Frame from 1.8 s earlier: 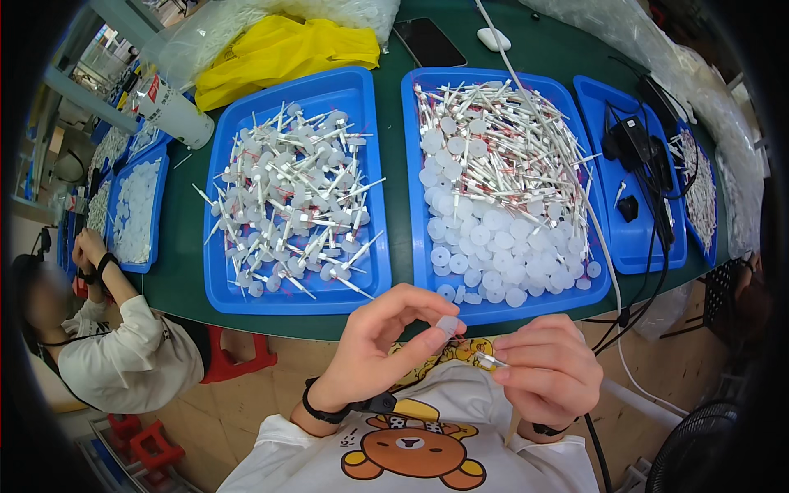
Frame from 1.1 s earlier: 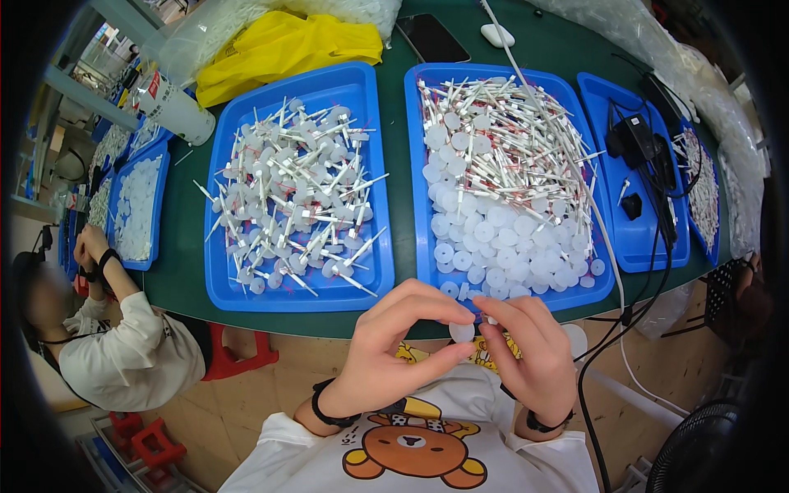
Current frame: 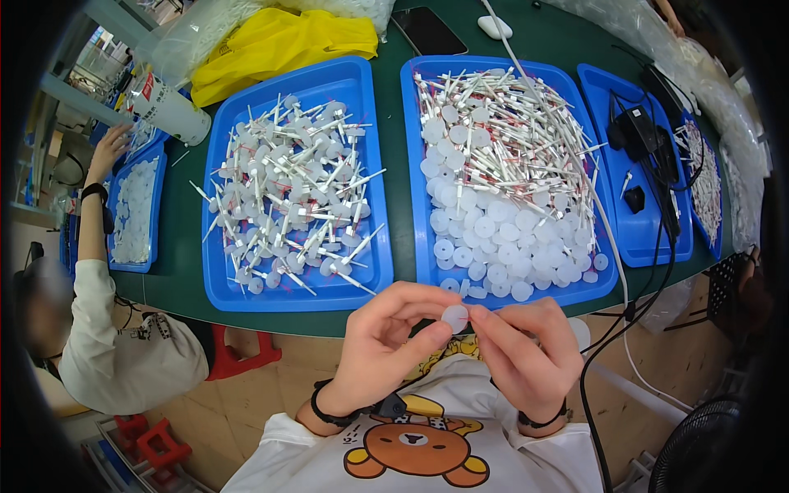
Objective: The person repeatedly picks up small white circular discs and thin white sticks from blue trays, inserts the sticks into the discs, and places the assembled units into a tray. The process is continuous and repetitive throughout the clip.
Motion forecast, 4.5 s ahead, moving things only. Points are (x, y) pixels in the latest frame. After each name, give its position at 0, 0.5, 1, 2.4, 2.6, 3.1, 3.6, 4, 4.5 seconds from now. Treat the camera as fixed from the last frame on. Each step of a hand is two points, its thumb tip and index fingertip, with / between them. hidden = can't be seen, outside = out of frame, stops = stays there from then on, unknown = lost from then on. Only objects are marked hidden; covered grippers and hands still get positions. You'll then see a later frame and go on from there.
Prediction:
small white plastic disc: (455, 318) (461, 318) (460, 310) (469, 344) (474, 342) (482, 356) (479, 365) (478, 353) (450, 343)
left hand: (443, 333)/(448, 293) (456, 335)/(457, 298) (460, 330)/(455, 296) (479, 355)/(469, 323) (480, 352)/(475, 323) (485, 363)/(475, 335) (495, 367)/(479, 343) (487, 365)/(474, 333) (454, 366)/(452, 322)
right hand: (478, 333)/(480, 306) (484, 329)/(480, 311) (480, 344)/(476, 313) (471, 344)/(465, 331) (472, 343)/(465, 329) (474, 356)/(469, 340) (464, 364)/(477, 347) (491, 351)/(492, 334) (462, 358)/(465, 339)

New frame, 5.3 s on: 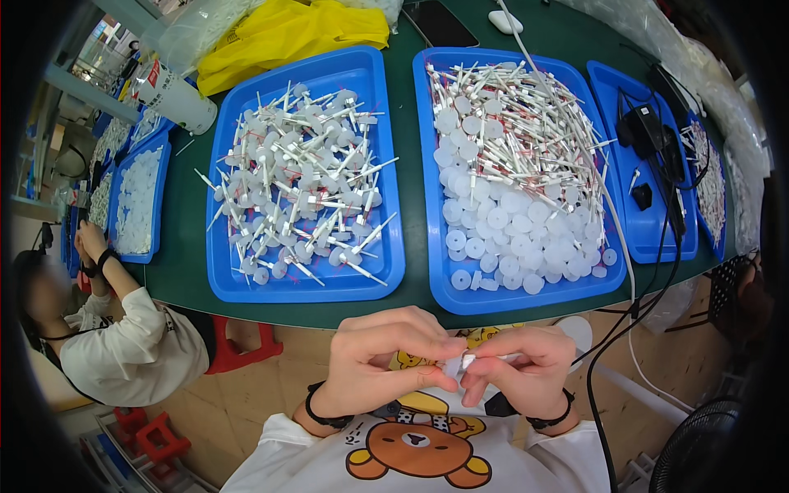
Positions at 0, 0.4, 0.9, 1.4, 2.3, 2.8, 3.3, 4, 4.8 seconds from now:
small white plastic disc: hidden hidden hidden hidden hidden hidden (439, 140) (461, 163) (456, 169)
thin white stick with red wires: hidden hidden hidden hidden hidden hidden hidden (546, 120) (549, 138)
left hand: (450, 381)/(454, 348) (445, 376)/(445, 344) (308, 258)/(282, 250) (458, 291)/(459, 274) (467, 287)/(474, 272) (461, 284)/(486, 264) (431, 136)/(450, 122) (452, 172)/(463, 144) (449, 187)/(463, 149)

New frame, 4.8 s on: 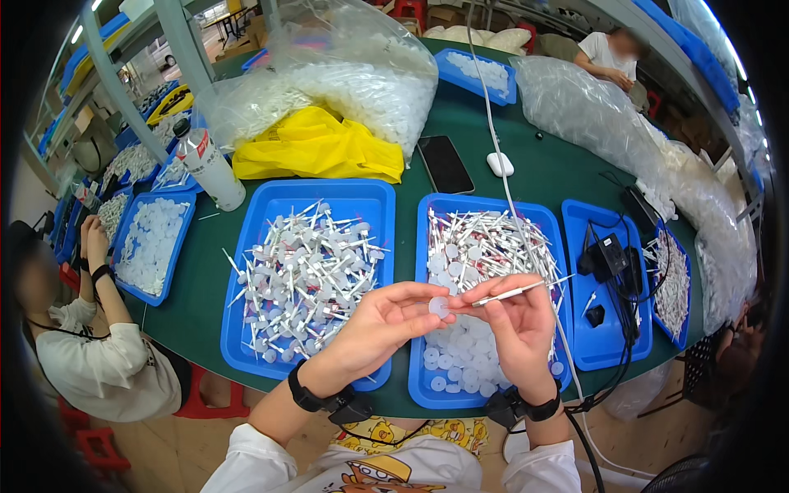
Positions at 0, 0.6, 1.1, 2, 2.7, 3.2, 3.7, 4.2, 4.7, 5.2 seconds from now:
small white plastic disc: (439, 307) (443, 310) (442, 304) (434, 319) (436, 323) hidden hidden hidden hidden hidden
thin white stick with red wires: (507, 293) (501, 296) (491, 303) (456, 322) (462, 326) hidden hidden hidden hidden hidden
thin white stick with red wires: hidden hidden hidden hidden hidden hidden (473, 314) (498, 280) (520, 287) (527, 299)
left hand: (432, 320)/(446, 291) (436, 322)/(449, 295) (435, 315)/(451, 286) (432, 337)/(437, 310) (432, 337)/(434, 310) (395, 296)/(396, 271) (433, 331)/(443, 310) (430, 331)/(441, 308) (437, 314)/(448, 293) (437, 316)/(454, 297)
right hand: (486, 305)/(494, 287) (481, 306)/(489, 290) (467, 312)/(472, 296) (455, 327)/(458, 315) (451, 333)/(443, 324) (498, 284)/(500, 263) (475, 320)/(473, 307) (495, 289)/(486, 272) (495, 303)/(496, 276) (501, 308)/(501, 295)

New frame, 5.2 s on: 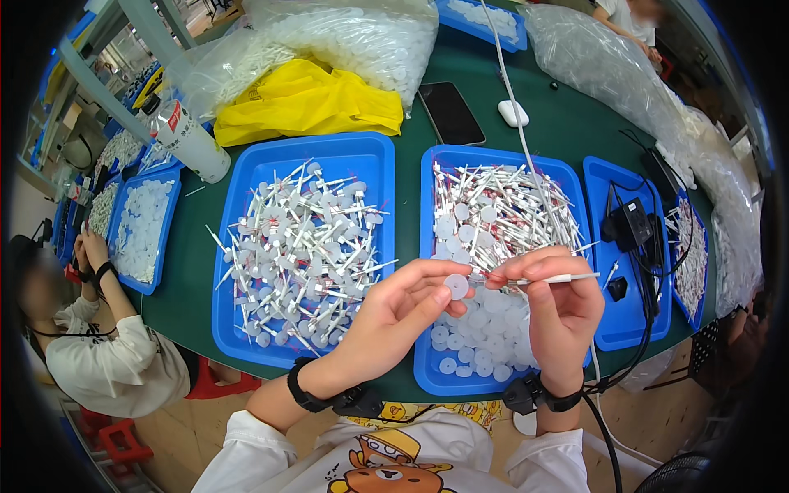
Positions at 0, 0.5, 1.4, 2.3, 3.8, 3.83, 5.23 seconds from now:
small white plastic disc: (456, 287) (461, 291) (460, 297) (461, 306) (461, 317) (461, 317) hidden
thin white stick with red wires: (555, 280) (555, 290) (538, 298) (536, 300) (498, 314) (498, 314) hidden
left hand: (446, 294)/(466, 270) (454, 311)/(467, 272) (454, 316)/(468, 276) (451, 314)/(467, 290) (455, 337)/(457, 303) (455, 337)/(458, 303) (433, 322)/(431, 300)
right hand: (523, 289)/(524, 273) (516, 300)/(517, 285) (496, 316)/(499, 290) (494, 317)/(497, 292) (476, 319)/(468, 314) (476, 319)/(468, 313) (473, 301)/(471, 283)

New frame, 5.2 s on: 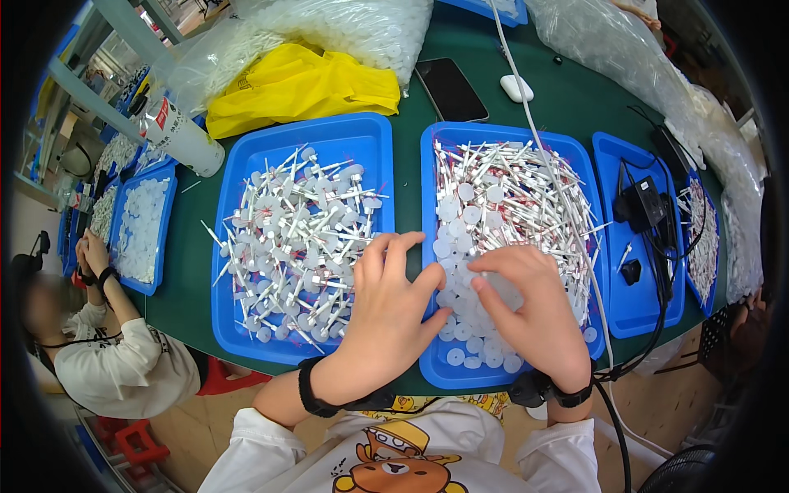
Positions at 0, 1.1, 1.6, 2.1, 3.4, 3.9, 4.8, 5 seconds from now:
small white plastic disc: hidden (426, 266) (432, 264) (443, 271) (471, 304) (471, 298) hidden hidden
thin white stick with red wires: hidden (511, 269) (498, 266) (491, 271) (491, 305) (488, 296) hidden hidden
left hand: (439, 310)/(436, 288) (410, 264)/(435, 247) (427, 275)/(435, 248) (438, 286)/(444, 254) (461, 320)/(468, 287) (459, 310)/(463, 279) (433, 303)/(451, 274) (435, 302)/(450, 278)
right hand: (481, 288)/(478, 269) (502, 282)/(501, 260) (504, 277)/(500, 261) (503, 286)/(496, 271) (485, 301)/(489, 298) (486, 293)/(485, 281) (510, 289)/(500, 271) (510, 291)/(498, 274)

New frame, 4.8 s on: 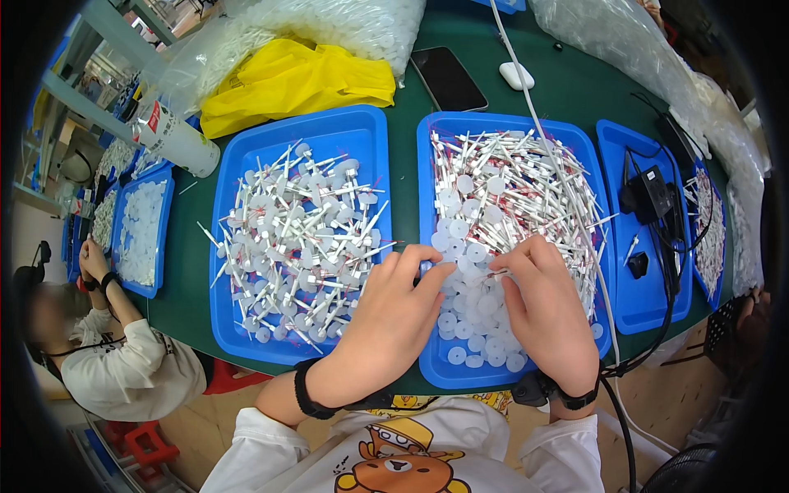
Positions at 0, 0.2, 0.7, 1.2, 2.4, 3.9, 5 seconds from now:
small white plastic disc: hidden (430, 271) (430, 277) (393, 298) (364, 296) (390, 301) (441, 262)
thin white stick with red wires: (501, 271) (499, 274) (492, 266) (472, 298) (476, 300) (486, 303) (519, 296)
left hand: (433, 300)/(451, 270) (435, 299)/(450, 274) (443, 298)/(445, 265) (451, 300)/(456, 277) (419, 282)/(418, 282) (452, 306)/(457, 288) (439, 286)/(433, 246)
right hand: (513, 285)/(502, 266) (513, 286)/(500, 270) (490, 283)/(494, 259) (476, 315)/(465, 292) (479, 310)/(471, 292) (476, 313)/(473, 287) (496, 297)/(493, 280)

